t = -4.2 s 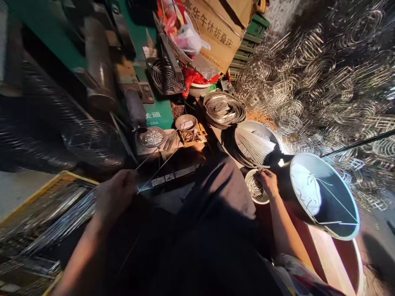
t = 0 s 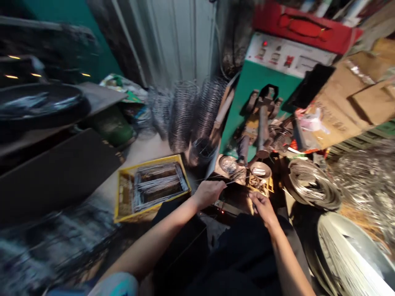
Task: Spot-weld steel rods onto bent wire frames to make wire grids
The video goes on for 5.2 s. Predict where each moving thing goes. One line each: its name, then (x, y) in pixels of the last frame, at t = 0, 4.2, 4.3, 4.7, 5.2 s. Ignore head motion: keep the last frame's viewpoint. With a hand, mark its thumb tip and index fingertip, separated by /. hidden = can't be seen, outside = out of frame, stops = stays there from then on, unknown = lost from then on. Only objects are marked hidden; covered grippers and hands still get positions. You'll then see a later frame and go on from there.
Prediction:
bent rectangular wire frame: hidden (233, 233) (239, 234) (245, 231) (258, 223)
straight steel rod: hidden hidden hidden (339, 252) (305, 229)
left hand: (222, 187)/(220, 190) (186, 266)/(179, 234) (191, 262)/(184, 232) (207, 258)/(196, 227) (223, 254)/(210, 223)
right hand: (250, 194)/(250, 199) (339, 269)/(346, 279) unknown

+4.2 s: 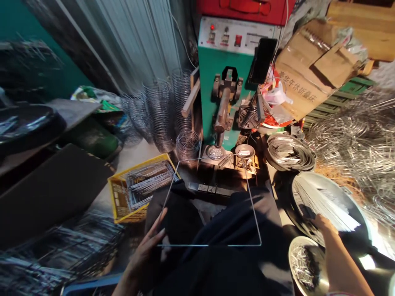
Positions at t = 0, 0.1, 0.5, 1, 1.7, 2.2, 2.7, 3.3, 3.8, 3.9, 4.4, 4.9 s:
bent rectangular wire frame: (211, 201) (216, 201) (220, 198) (228, 188) (226, 190) (226, 189) (221, 191) (214, 193) (217, 190) (218, 189) stops
straight steel rod: hidden hidden (309, 203) (267, 185) (236, 187) (229, 185) (229, 187) (216, 194) (218, 192) (219, 191) (221, 189) (220, 188)
left hand: (167, 229)/(164, 211) (170, 226)/(168, 209) (183, 220)/(178, 203) (196, 214)/(190, 198) (194, 216)/(189, 201) (193, 217)/(188, 201) (185, 223)/(182, 205) (177, 226)/(174, 207) unknown

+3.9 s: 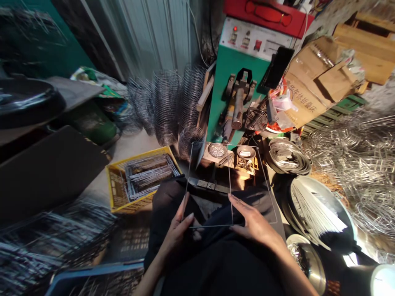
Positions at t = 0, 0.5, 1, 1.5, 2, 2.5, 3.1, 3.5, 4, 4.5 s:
bent rectangular wire frame: (230, 182) (232, 180) (231, 180) (230, 180) (229, 156) (231, 137) (227, 126) (225, 123) (225, 123) (226, 141)
straight steel rod: (230, 183) (232, 182) (232, 181) (231, 181) (230, 160) (234, 137) (227, 122) (225, 120) (226, 121) (227, 145)
left hand: (194, 213)/(187, 196) (197, 212)/(189, 196) (197, 210)/(188, 195) (196, 209)/(187, 194) (200, 182)/(191, 170) (208, 154)/(202, 146) (206, 141)/(200, 133) (204, 137)/(196, 130) (204, 136)/(197, 130) (199, 161)/(192, 151)
right hand: (238, 227)/(228, 195) (240, 226)/(231, 194) (238, 224)/(230, 193) (236, 223)/(230, 192) (231, 193)/(229, 172) (232, 148)/(235, 150) (227, 137)/(229, 142) (225, 135)/(229, 139) (226, 134)/(228, 138) unknown

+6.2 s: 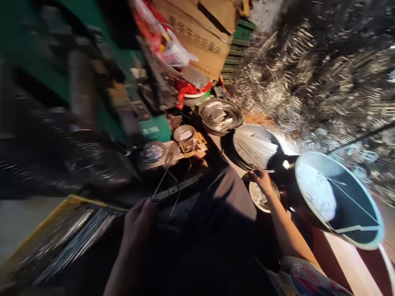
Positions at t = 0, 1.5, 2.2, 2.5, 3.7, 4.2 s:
bent rectangular wire frame: (168, 183) (122, 173) (116, 170) (113, 170) (113, 162) (65, 223)
short metal pin: (265, 171) (131, 168) (124, 161) (122, 161) hidden hidden
left hand: (156, 198)/(159, 203) (112, 204)/(127, 202) (106, 199)/(124, 196) (104, 197)/(122, 194) (102, 181)/(119, 183) (48, 257)/(70, 249)
right hand: (250, 171)/(251, 172) (128, 167)/(141, 171) (124, 161)/(136, 165) (121, 159)/(135, 163) (134, 152)/(144, 158) (164, 213)/(173, 212)

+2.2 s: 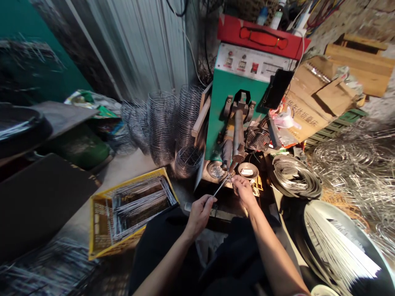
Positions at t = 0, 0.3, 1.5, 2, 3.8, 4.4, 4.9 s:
bent rectangular wire frame: (224, 181) (222, 180) (227, 176) (188, 196) hidden hidden hidden
left hand: (214, 198)/(217, 202) (213, 195)/(217, 200) (218, 185)/(220, 191) (174, 211)/(178, 215) outside outside outside
right hand: (231, 178)/(233, 184) (231, 176)/(233, 183) (240, 176)/(238, 182) (224, 238)/(226, 241) unknown

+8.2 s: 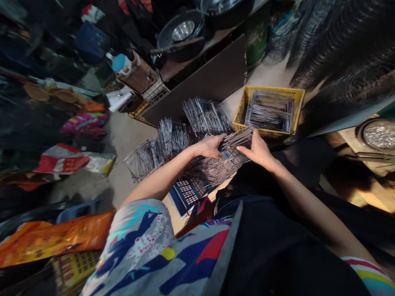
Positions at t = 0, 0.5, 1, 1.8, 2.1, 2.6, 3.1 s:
bundle of welded wire grids: (222, 152) (220, 157) (216, 158) (211, 159) (213, 155) (216, 153) (219, 153)
left hand: (222, 157)/(228, 143) (232, 156)/(237, 144) (229, 155)/(232, 137) (206, 163)/(209, 161) (208, 159)/(210, 158) (212, 155)/(211, 154) (213, 150)/(210, 150)
right hand: (236, 149)/(247, 128) (241, 144)/(239, 126) (236, 142)/(236, 140) (235, 143)/(232, 138) (240, 139)/(238, 132) (245, 142)/(245, 143) (250, 145)/(253, 138)

